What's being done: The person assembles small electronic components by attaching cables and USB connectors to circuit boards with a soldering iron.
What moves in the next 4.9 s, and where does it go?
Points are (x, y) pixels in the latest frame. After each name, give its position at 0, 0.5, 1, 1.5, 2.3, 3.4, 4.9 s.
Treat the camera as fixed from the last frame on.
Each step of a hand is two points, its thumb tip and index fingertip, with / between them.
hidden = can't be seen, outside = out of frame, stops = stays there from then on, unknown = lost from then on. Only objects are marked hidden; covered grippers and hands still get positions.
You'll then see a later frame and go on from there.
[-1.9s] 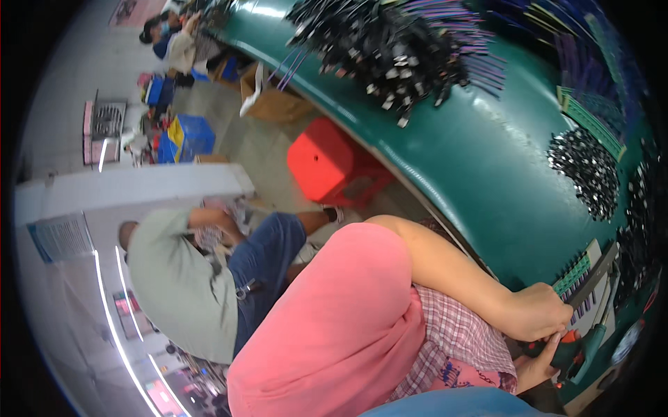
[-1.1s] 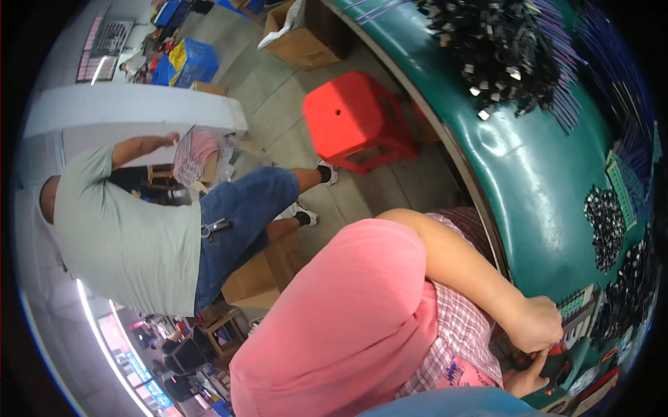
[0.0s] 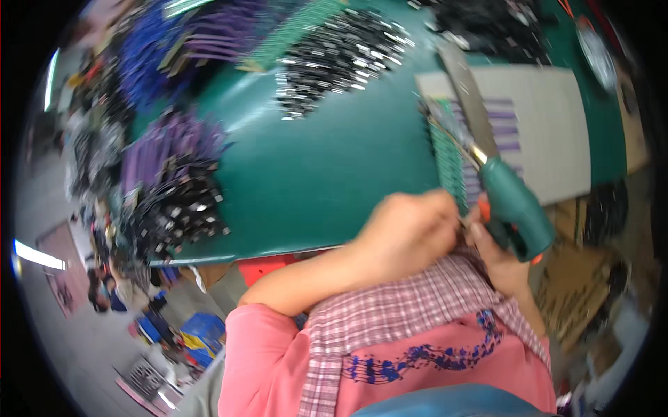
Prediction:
green soldering gun: (503, 188) (514, 246) (528, 228) (512, 177) (528, 226) (508, 259) (541, 226)
left hand: (448, 220)/(448, 221) (431, 167)/(426, 177) (446, 205)/(440, 209) (469, 228)/(459, 227) (429, 177)/(430, 182) (432, 168)/(424, 178) (396, 65)/(399, 55)
right hand: (477, 227)/(479, 209) (487, 264)/(487, 247) (489, 257)/(490, 249) (484, 222)/(498, 195) (494, 254)/(500, 226) (474, 280)/(479, 262) (506, 251)/(508, 237)

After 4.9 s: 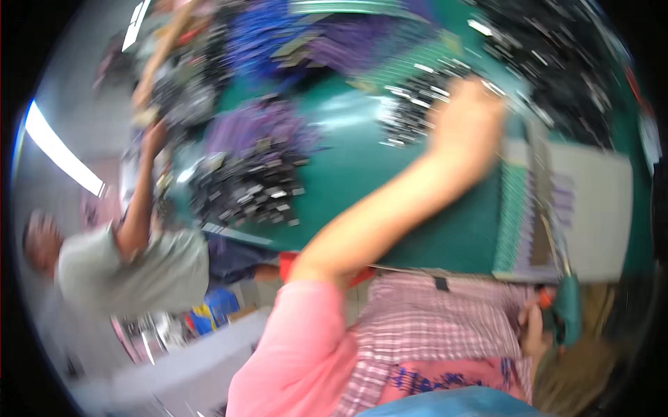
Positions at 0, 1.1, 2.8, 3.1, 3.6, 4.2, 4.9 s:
green soldering gun: (568, 292) (577, 234) (567, 210) (563, 206) (571, 250) (571, 263) (578, 235)
circuit board strip with USB cables and purple wires: (256, 158) (256, 158) (256, 158) (256, 158) (256, 158) (256, 158) (240, 164)
left hand: (485, 121)/(489, 113) (523, 282)/(522, 274) (508, 266)/(503, 263) (505, 269)/(500, 266) (478, 231)/(480, 233) (495, 218)/(492, 222) (249, 180)/(239, 173)
right hand: (532, 308)/(537, 296) (538, 272)/(555, 245) (534, 251)/(551, 224) (532, 250)/(549, 223) (533, 276)/(546, 248) (539, 293)/(551, 265) (549, 271)/(547, 257)

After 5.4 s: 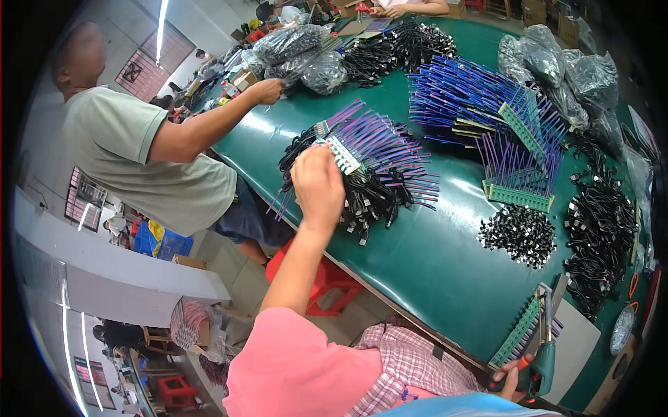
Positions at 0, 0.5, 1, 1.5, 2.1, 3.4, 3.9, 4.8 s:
green soldering gun: (545, 353) (537, 352) (534, 340) (531, 332) (531, 335) (496, 410) (484, 415) (478, 415)
left hand: (331, 159)/(331, 149) (497, 366)/(493, 364) (491, 371)/(487, 367) (484, 368)/(483, 365) (488, 367)/(483, 364) (500, 330)/(493, 335) stops
right hand: (518, 370)/(534, 356) (507, 365)/(509, 353) (495, 367)/(502, 353) (487, 372)/(493, 359) (480, 377)/(489, 361) (474, 410)/(482, 401) (457, 413)/(460, 410) (461, 409)/(462, 410)

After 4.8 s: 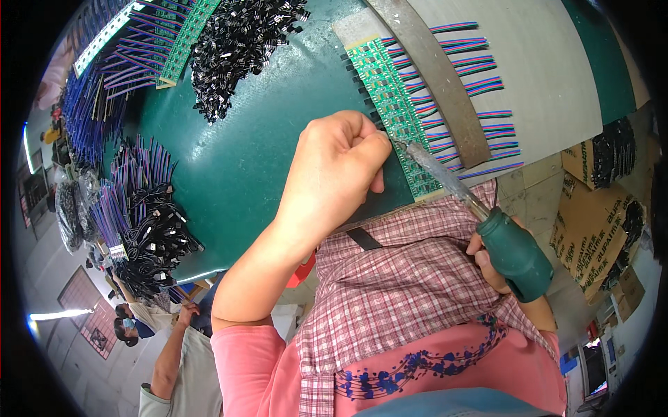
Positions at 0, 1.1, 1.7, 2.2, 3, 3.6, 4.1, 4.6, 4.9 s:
green soldering gun: (504, 232) (506, 232) hidden hidden (462, 132) (512, 174) (505, 225) (499, 230) (497, 232)
small black connector: hidden hidden hidden hidden (434, 209) (389, 160) (388, 143) stops
left hand: (381, 136)/(381, 152) (380, 140)/(378, 159) (369, 135)/(371, 153) (301, 17)/outside (412, 214)/(419, 209) (383, 156)/(388, 167) (383, 142)/(384, 156) stops
right hand: (473, 249)/(479, 243) (475, 248)/(480, 240) (621, 107)/(620, 91) (615, 130)/(618, 108) (435, 216)/(445, 193) (474, 221)/(475, 190) (469, 255)/(468, 246) (471, 248)/(473, 241) (469, 252)/(474, 246)

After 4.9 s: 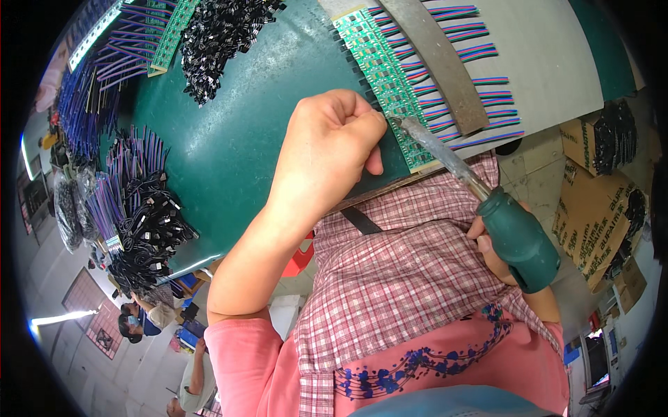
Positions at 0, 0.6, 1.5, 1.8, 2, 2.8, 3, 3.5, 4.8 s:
green soldering gun: (505, 214) (518, 214) (537, 182) (536, 151) (536, 139) (499, 96) (455, 115) (495, 146) (508, 220)
small black connector: hidden hidden hidden hidden hidden (395, 154) (424, 186) (387, 155) (391, 128)
left hand: (380, 114)/(379, 131) (379, 114)/(380, 130) outside outside outside (387, 160)/(387, 141) (409, 193)/(412, 181) (385, 158)/(385, 168) (386, 129)/(375, 148)
right hand: (475, 235)/(481, 229) (480, 238)/(484, 231) (496, 212)/(492, 199) (506, 190)/(514, 155) (508, 184)/(516, 147) (453, 177)/(454, 152) (432, 202)/(436, 167) (455, 201)/(454, 164) (477, 238)/(480, 225)

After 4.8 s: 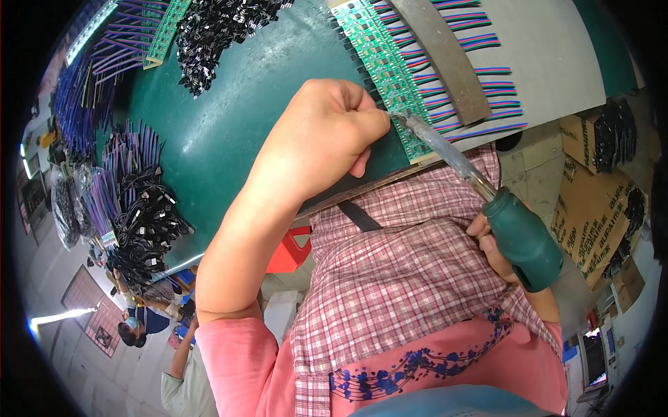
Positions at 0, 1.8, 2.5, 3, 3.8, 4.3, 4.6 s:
green soldering gun: (510, 216) (515, 216) hidden (628, 140) (517, 218) (529, 224) (526, 214)
small black connector: (390, 118) (389, 119) (369, 124) (379, 124) (395, 124) (392, 123) (388, 121)
left hand: (385, 119)/(374, 138) (385, 122)/(374, 135) (371, 123)/(364, 136) (393, 125)/(387, 142) (385, 122)/(377, 139) (383, 124)/(375, 139) (373, 121)/(370, 133)
right hand: (479, 233)/(482, 220) (479, 238)/(477, 228) (604, 142)/(609, 114) (589, 169)/(592, 140) (479, 243)/(479, 234) (485, 245)/(486, 239) (487, 241)/(486, 233)

